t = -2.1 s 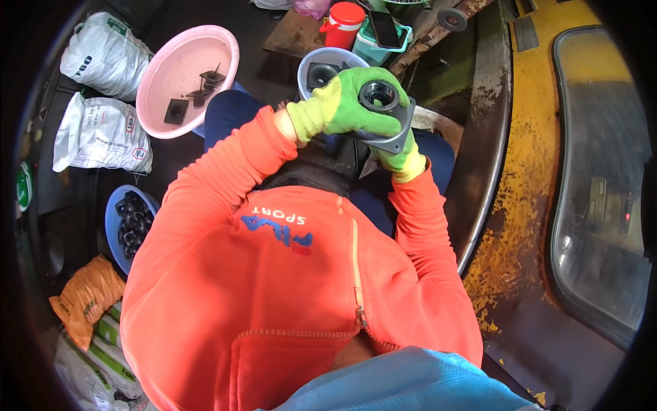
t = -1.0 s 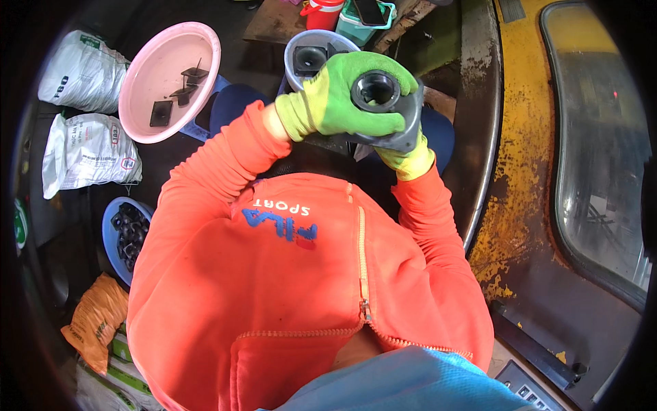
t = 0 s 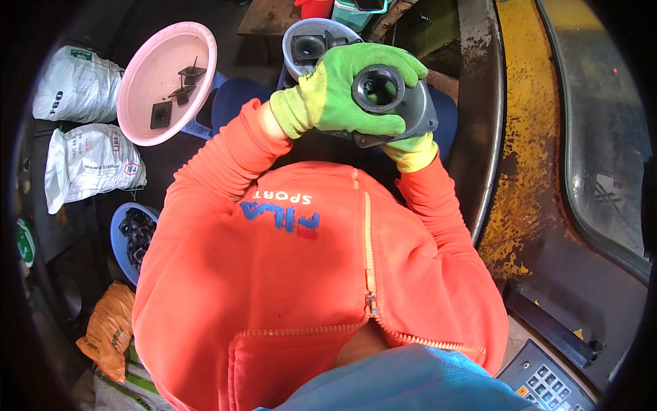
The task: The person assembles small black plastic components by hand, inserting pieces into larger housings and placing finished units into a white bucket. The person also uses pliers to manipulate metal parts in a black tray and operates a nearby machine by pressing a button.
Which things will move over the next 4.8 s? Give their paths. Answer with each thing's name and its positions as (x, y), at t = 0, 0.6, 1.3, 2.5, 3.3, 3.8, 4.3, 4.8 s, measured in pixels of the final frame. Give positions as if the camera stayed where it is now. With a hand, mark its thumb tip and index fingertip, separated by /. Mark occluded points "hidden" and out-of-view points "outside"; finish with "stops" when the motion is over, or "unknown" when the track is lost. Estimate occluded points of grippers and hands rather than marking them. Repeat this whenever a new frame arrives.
black plastic horn housing: (390, 101) (385, 103) (379, 146) (286, 65) (289, 51) (319, 58) (525, 59) (527, 98)
left hand: (390, 123)/(409, 83) (370, 136)/(416, 99) (367, 173)/(405, 151) (294, 58)/(299, 46) (283, 27)/(302, 27) (330, 45)/(339, 39) (555, 71)/(555, 57) (556, 123)/(550, 123)
right hand: (347, 123)/(356, 75) (346, 115)/(352, 68) (359, 168)/(348, 126) (567, 338)/(565, 349) (638, 225)/(631, 231) (642, 201)/(637, 197) unknown

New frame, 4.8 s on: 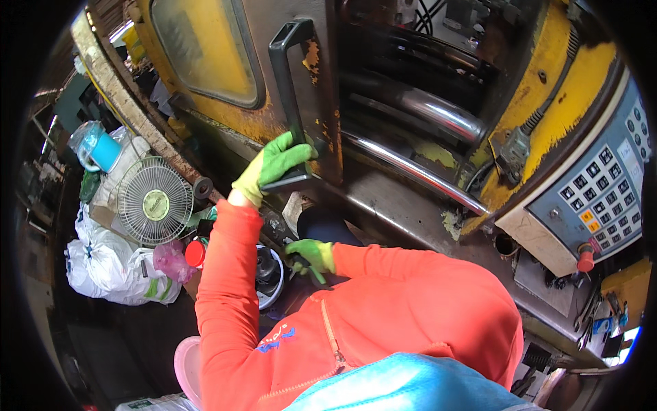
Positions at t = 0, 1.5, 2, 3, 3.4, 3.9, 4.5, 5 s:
black plastic horn housing: (287, 179) (440, 260) (443, 258) (441, 259) (441, 258) (443, 260) (250, 241) (216, 339)
small trimming knife: (306, 266) hidden hidden hidden hidden hidden hidden (294, 245)
yellow and brown sliding machine door with window: (241, 72) (373, 94) (370, 93) (372, 93) (373, 94) (364, 93) (286, 193) (286, 193)
left hand: (309, 148)/(313, 148) (466, 236)/(469, 231) (466, 235)/(468, 231) (466, 235)/(470, 229) (466, 235)/(471, 227) (467, 236)/(471, 229) (268, 235)/(254, 223) (226, 333)/(210, 332)
right hand: (281, 251)/(285, 260) (474, 200)/(468, 206) (481, 197)/(475, 203) (481, 196)/(475, 200) (480, 194)/(474, 198) (469, 192)/(463, 197) (285, 264)/(287, 270) (280, 236)/(276, 248)

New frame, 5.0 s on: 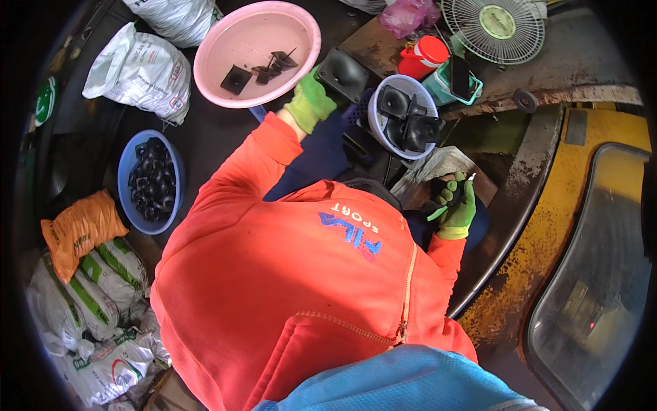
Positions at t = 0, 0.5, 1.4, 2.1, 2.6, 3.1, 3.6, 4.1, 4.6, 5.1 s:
black plastic horn housing: (343, 74) (408, 131) (406, 140) (427, 124) (442, 133) (440, 144) (420, 133) (436, 133) (451, 134) (451, 147)
small trimming knife: (456, 195) (426, 153) (442, 157) (441, 155) (439, 201) (474, 156) (474, 152) (454, 161) (449, 165) (439, 203)
left hand: (352, 89)/(353, 67) (402, 148)/(416, 94) (407, 116)/(429, 119) (425, 127)/(448, 93) (431, 160)/(461, 96) (429, 188)/(462, 97) (424, 120)/(453, 111) (436, 133)/(468, 101) (448, 151)/(479, 92) (438, 170)/(481, 115)
right hand: (468, 182)/(455, 173) (433, 148)/(428, 137) (440, 162)/(442, 146) (434, 162)/(434, 144) (447, 169)/(425, 168) (463, 159)/(454, 137) (469, 153)/(462, 143) (449, 166)/(457, 149) (441, 170)/(447, 150) (449, 178)/(430, 176)

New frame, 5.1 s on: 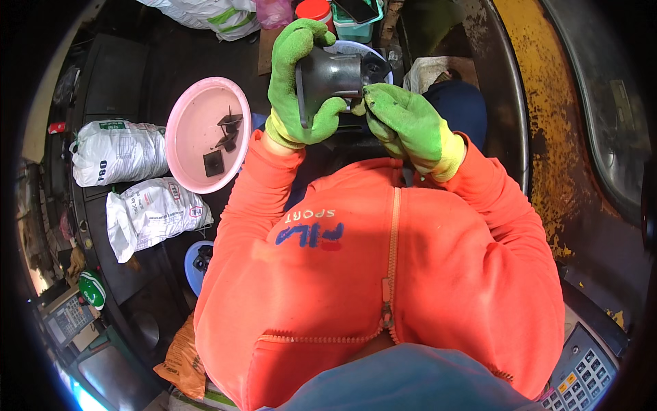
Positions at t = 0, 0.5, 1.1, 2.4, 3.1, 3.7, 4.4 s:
black plastic horn housing: (327, 79) (274, 85) (201, 272) hidden hidden hidden hidden
black plastic horn housing: (376, 67) (376, 67) (376, 67) (375, 62) (398, 101) (407, 78) (399, 108)
left hand: (348, 103)/(310, 34) (262, 89)/(255, 59) (194, 257)/(207, 260) (382, 63)/(360, 33) (394, 123)/(403, 92) (412, 93)/(396, 53) (399, 132)/(405, 93)
right hand: (372, 98)/(357, 112) (380, 33)/(373, 31) (389, 75)/(386, 70) (366, 70)/(366, 45) (376, 137)/(357, 100) (373, 90)/(372, 56) (376, 153)/(355, 108)

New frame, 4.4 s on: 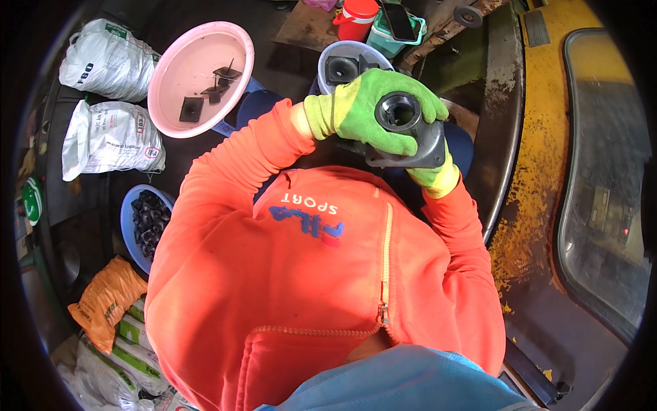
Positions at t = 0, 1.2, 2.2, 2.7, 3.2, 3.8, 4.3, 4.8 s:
black plastic horn housing: (404, 127) (417, 105) (392, 97) (357, 85) (359, 81) (364, 67) (367, 73) (375, 89)
small trimming knife: hidden hidden hidden (413, 88) (401, 95) (393, 99) (408, 142) (423, 102)
left hand: (407, 149)/(429, 118) (425, 126)/(430, 87) (389, 120)/(426, 77) (344, 49)/(376, 56) (353, 62)/(384, 50) (358, 80)/(376, 31) (363, 98)/(375, 53) (305, 39)/(387, 48)
right hand: (371, 159)/(373, 110) (419, 107)/(418, 81) (421, 97)/(404, 91) (420, 94)/(417, 76) (402, 102)/(396, 88) (387, 106)/(375, 96) (404, 107)/(376, 119) (406, 96)/(398, 71)

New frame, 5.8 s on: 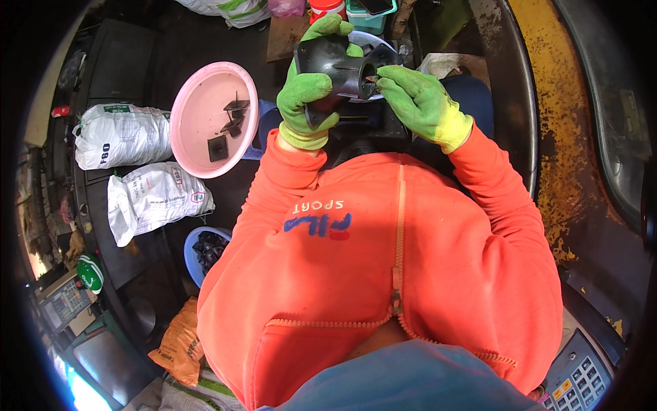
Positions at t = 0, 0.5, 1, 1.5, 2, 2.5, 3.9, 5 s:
black plastic horn housing: (334, 72) (328, 69) (347, 64) (246, 133) hidden hidden hidden hidden
black plastic horn housing: hidden hidden hidden (334, 65) (334, 65) (342, 62) (375, 62) (391, 121)
small trimming knife: (380, 80) (379, 91) (418, 108) (409, 77) (405, 62) (402, 53) hidden hidden
left hand: (318, 84)/(333, 25) (328, 97)/(319, 16) (346, 84)/(327, 25) (216, 137)/(231, 116) (178, 207)/(183, 203) (347, 78)/(346, 70) (387, 70)/(367, 38) (379, 150)/(404, 117)
right hand: (379, 91)/(372, 77) (375, 97)/(361, 88) (411, 48)/(385, 66) (377, 76)/(381, 67) (388, 60)/(390, 51) (401, 56)/(403, 54) (388, 70)/(378, 60) (375, 138)/(361, 105)

